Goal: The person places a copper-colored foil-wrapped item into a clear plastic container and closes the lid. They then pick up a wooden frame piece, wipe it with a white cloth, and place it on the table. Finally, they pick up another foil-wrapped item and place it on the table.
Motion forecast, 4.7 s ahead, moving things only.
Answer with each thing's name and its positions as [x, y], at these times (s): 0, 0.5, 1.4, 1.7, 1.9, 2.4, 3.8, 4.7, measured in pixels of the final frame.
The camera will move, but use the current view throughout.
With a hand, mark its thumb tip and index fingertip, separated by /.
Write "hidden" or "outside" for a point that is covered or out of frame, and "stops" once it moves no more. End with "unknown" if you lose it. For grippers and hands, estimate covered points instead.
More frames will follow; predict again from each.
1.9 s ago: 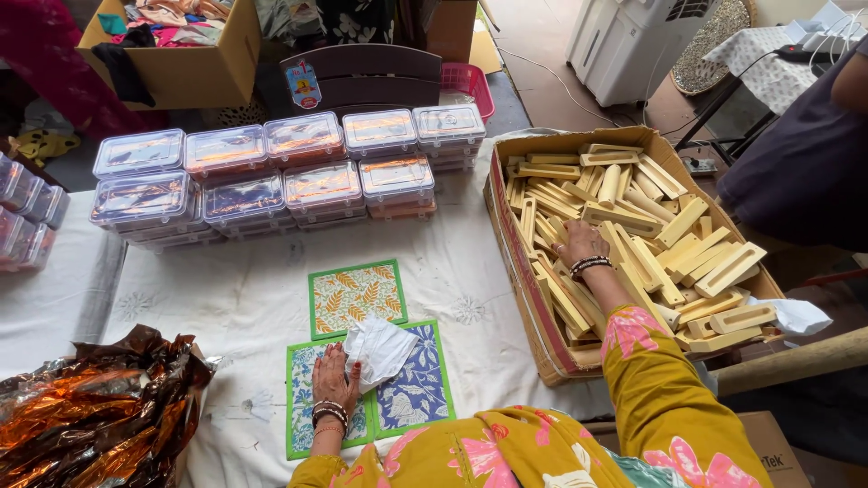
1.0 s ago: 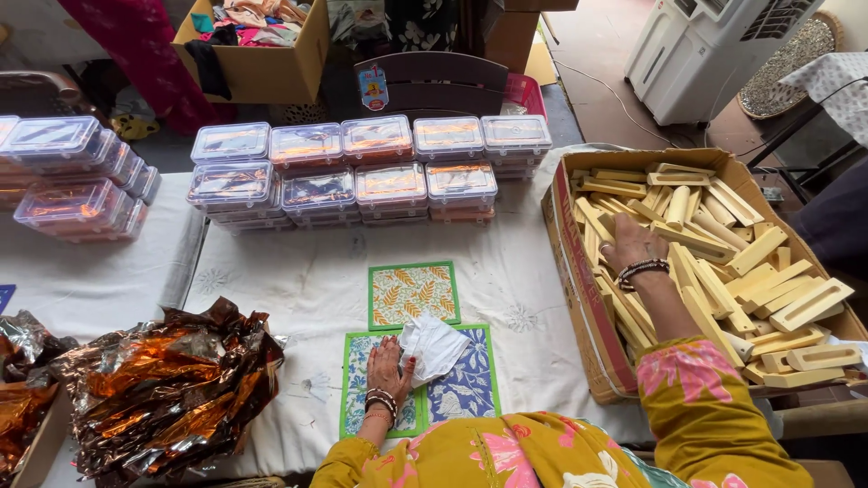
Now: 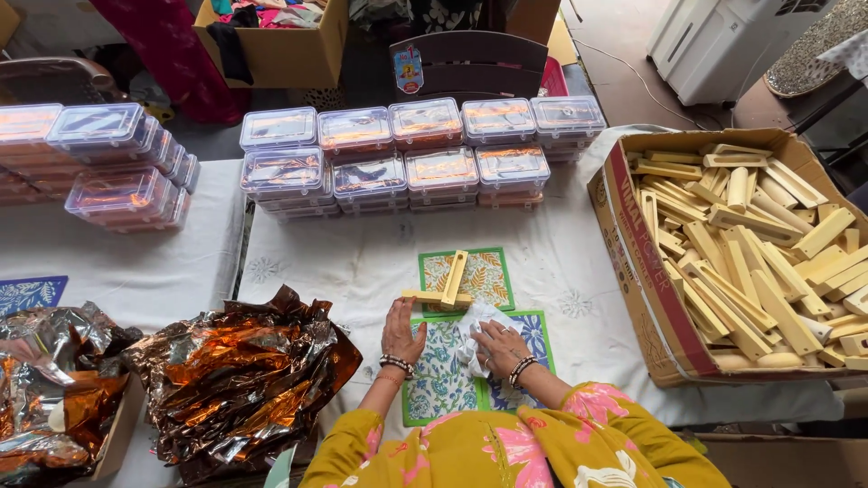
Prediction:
white cloth: [481, 332] [491, 327] [505, 304] [447, 294] [469, 284] [451, 292] [457, 299] [475, 293]
slotted wooden frame piece: [454, 277] [453, 272] [455, 274] [481, 291] [467, 315] [470, 285] [433, 275] [433, 275]
slotted wooden frame piece: [434, 298] [434, 298] [434, 298] [434, 298] [434, 298] [434, 298] [456, 295] [482, 297]
left hand: [423, 323]/[411, 296] [451, 308]/[450, 287] [439, 289]/[438, 290] [453, 304]/[460, 321] [455, 309]/[463, 325] [460, 310]/[458, 301] [442, 312]/[442, 332] [475, 321]/[467, 304]
right hand: [479, 359]/[472, 335] [482, 366]/[483, 343] [507, 321]/[499, 312] [459, 305]/[456, 295] [476, 286]/[472, 281] [475, 284]/[463, 293] [466, 310]/[466, 300] [488, 282]/[471, 291]

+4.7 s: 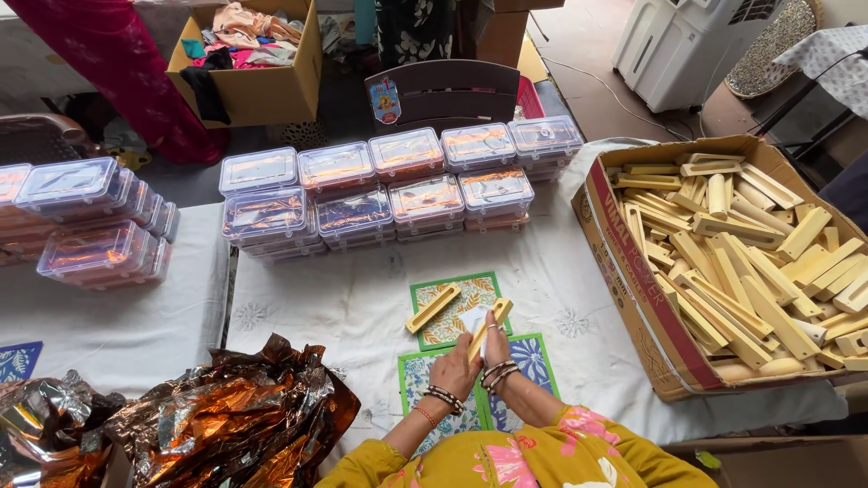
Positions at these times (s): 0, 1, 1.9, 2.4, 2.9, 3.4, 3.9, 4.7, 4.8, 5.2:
white cloth: [476, 321] [496, 300] [514, 317] [478, 333] [461, 343] [472, 355] [509, 355] [492, 342] [499, 327] [472, 338]
slotted wooden frame piece: [433, 308] [433, 308] [431, 313] [470, 364] [476, 323] [447, 351] [423, 316] stops
slotted wooden frame piece: [487, 329] [482, 345] [441, 332] [441, 332] [441, 332] [441, 332] [441, 332] [439, 326] [441, 326] [492, 336]
left hand: [480, 353]/[470, 335] [468, 352]/[470, 368] [419, 327]/[423, 337] [454, 364]/[462, 373] [472, 364]/[471, 348] [432, 332]/[433, 329] [420, 334]/[409, 319] [429, 355]/[415, 340] [434, 347]/[420, 340] [474, 353]/[471, 371]
right hand: [489, 311]/[472, 320] [509, 296]/[507, 302] [516, 328]/[509, 319] [485, 325]/[486, 332] [468, 329]/[469, 327] [459, 373]/[467, 355] [503, 371]/[506, 340] [498, 346]/[491, 335] [497, 333]/[492, 320] [479, 334]/[476, 335]

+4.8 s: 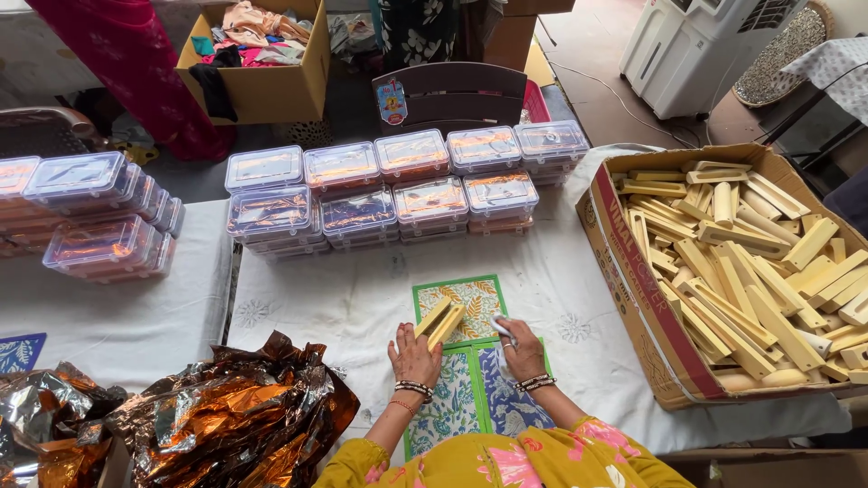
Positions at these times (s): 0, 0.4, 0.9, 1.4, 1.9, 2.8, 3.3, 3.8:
white cloth: [503, 329] [476, 340] [492, 335] [467, 356] [523, 330] [468, 317] [496, 323] [478, 361]
slotted wooden frame piece: [431, 317] [431, 317] [431, 317] [431, 317] [431, 317] [485, 326] [466, 336] [453, 362]
slotted wooden frame piece: [445, 327] [496, 338] [475, 329] [449, 352] [445, 324] stops
left hand: [437, 347]/[423, 340] [477, 354]/[474, 373] [474, 358]/[466, 352] [452, 350]/[444, 338] [439, 334]/[428, 326] [463, 343]/[468, 348] [464, 353]/[462, 349] [460, 374]/[451, 336]
right hand: [501, 335]/[496, 322] [483, 335]/[480, 337] [489, 312]/[484, 314] [462, 366]/[456, 359] [512, 341]/[522, 327] [478, 340]/[478, 328] [510, 309]/[497, 313] [470, 374]/[468, 353]

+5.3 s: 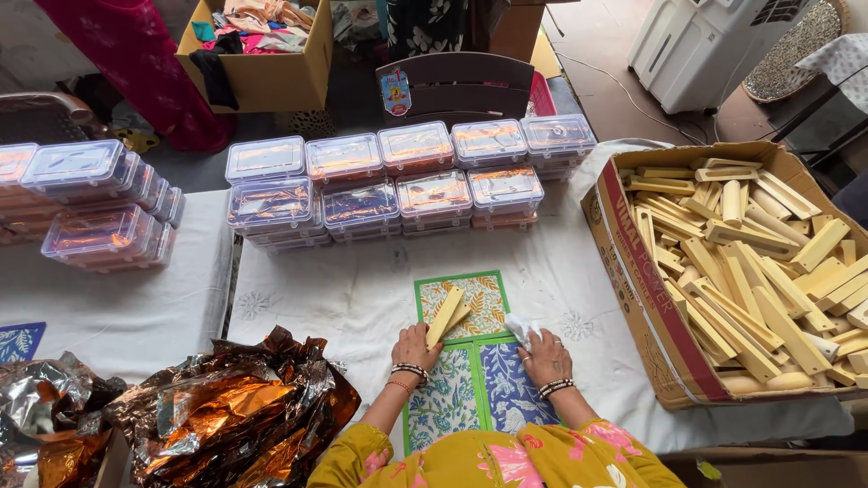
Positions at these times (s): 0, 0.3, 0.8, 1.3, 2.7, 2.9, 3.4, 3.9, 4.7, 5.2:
white cloth: [518, 329] [518, 331] [472, 339] [467, 319] [436, 368] [466, 342] [551, 325] [574, 335] [564, 344] [564, 344]
slotted wooden frame piece: [443, 317] [444, 316] [481, 343] [480, 330] [504, 346] [469, 355] [465, 316] [461, 323] [464, 343] [504, 308]
slotted wooden frame piece: [457, 317] [453, 323] [484, 353] [490, 331] [506, 360] [469, 372] [468, 327] [469, 330] [464, 363] [454, 320]
left hand: [441, 346]/[427, 330] [439, 346]/[424, 335] [480, 362]/[476, 371] [481, 360]/[475, 353] [478, 380]/[468, 366] [475, 384]/[460, 364] [456, 347]/[446, 326] [444, 346]/[440, 329] [441, 369]/[436, 322] [427, 332]/[429, 324]
right hand: [521, 347]/[532, 331] [529, 351]/[529, 332] [487, 339]/[481, 327] [487, 321]/[474, 330] [458, 357]/[465, 339] [481, 336]/[489, 337] [554, 339]/[571, 318] [526, 344]/[535, 323] [488, 353]/[489, 338] [518, 323]/[511, 318]

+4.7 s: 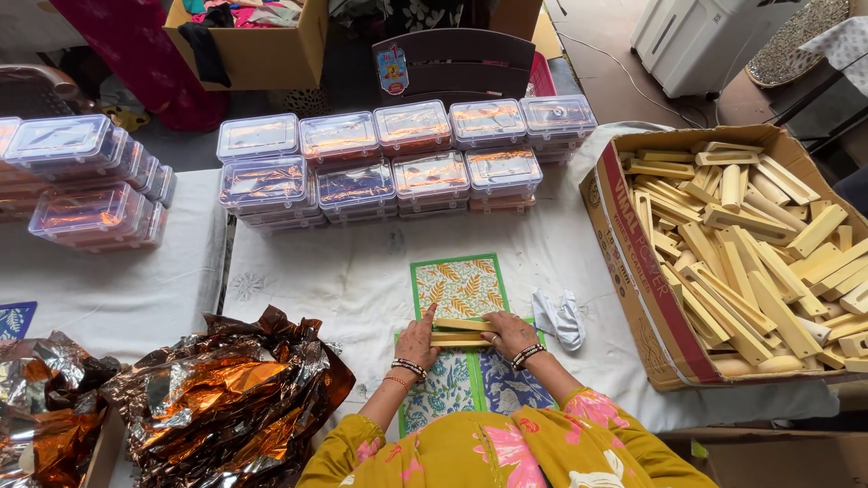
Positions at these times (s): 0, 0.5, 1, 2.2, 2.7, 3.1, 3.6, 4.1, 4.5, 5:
slotted wooden frame piece: [461, 324] [501, 290] [467, 290] [476, 300] [471, 294] [478, 303] [478, 303] [459, 299] stops
slotted wooden frame piece: [460, 340] [450, 298] [488, 316] [464, 293] [467, 305] [474, 311] [475, 311] [459, 308] stops
left hand: [438, 349]/[433, 303] [424, 313]/[426, 306] [466, 325]/[465, 302] [460, 319]/[456, 298] [443, 352]/[442, 347] [425, 328]/[431, 326] [450, 291]/[449, 283] [441, 308]/[429, 289] [441, 357]/[422, 325] [442, 369]/[432, 339]
right hand: [485, 335]/[486, 320] [515, 305]/[508, 301] [480, 312]/[471, 304] [475, 315]/[468, 298] [492, 317]/[486, 292] [506, 300]/[514, 286] [508, 307]/[517, 298] [478, 306]/[491, 286] [535, 339]/[552, 318] [535, 331]/[547, 308]

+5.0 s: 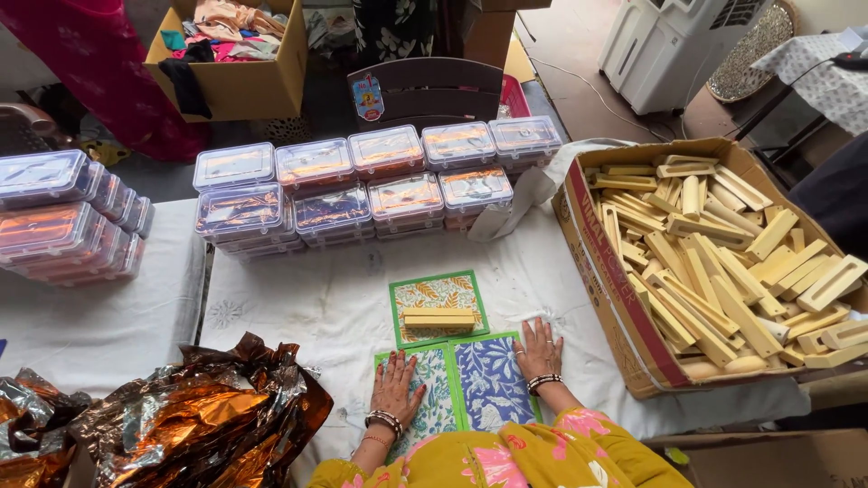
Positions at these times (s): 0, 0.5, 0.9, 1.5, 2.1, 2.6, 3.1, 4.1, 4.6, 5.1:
white cloth: [499, 220] [499, 220] [499, 220] [499, 220] [505, 225] [452, 325] [467, 381] [506, 352] [673, 313] [680, 315]
left hand: [423, 385]/[413, 355] [440, 384]/[430, 353] [446, 379]/[437, 352] [447, 376]/[437, 351] [448, 377]/[439, 350] [454, 377]/[434, 350] [451, 373]/[461, 358] [454, 376]/[455, 355] [442, 378]/[438, 369] [439, 387]/[435, 378]
right hand: [515, 342]/[526, 319] [509, 282]/[511, 265] [512, 264]/[515, 250] [508, 257]/[502, 242] [507, 258]/[510, 246] [473, 338]/[479, 349] [471, 365]/[474, 348] [532, 355]/[523, 337] [661, 339]/[683, 334] [657, 329]/[682, 340]

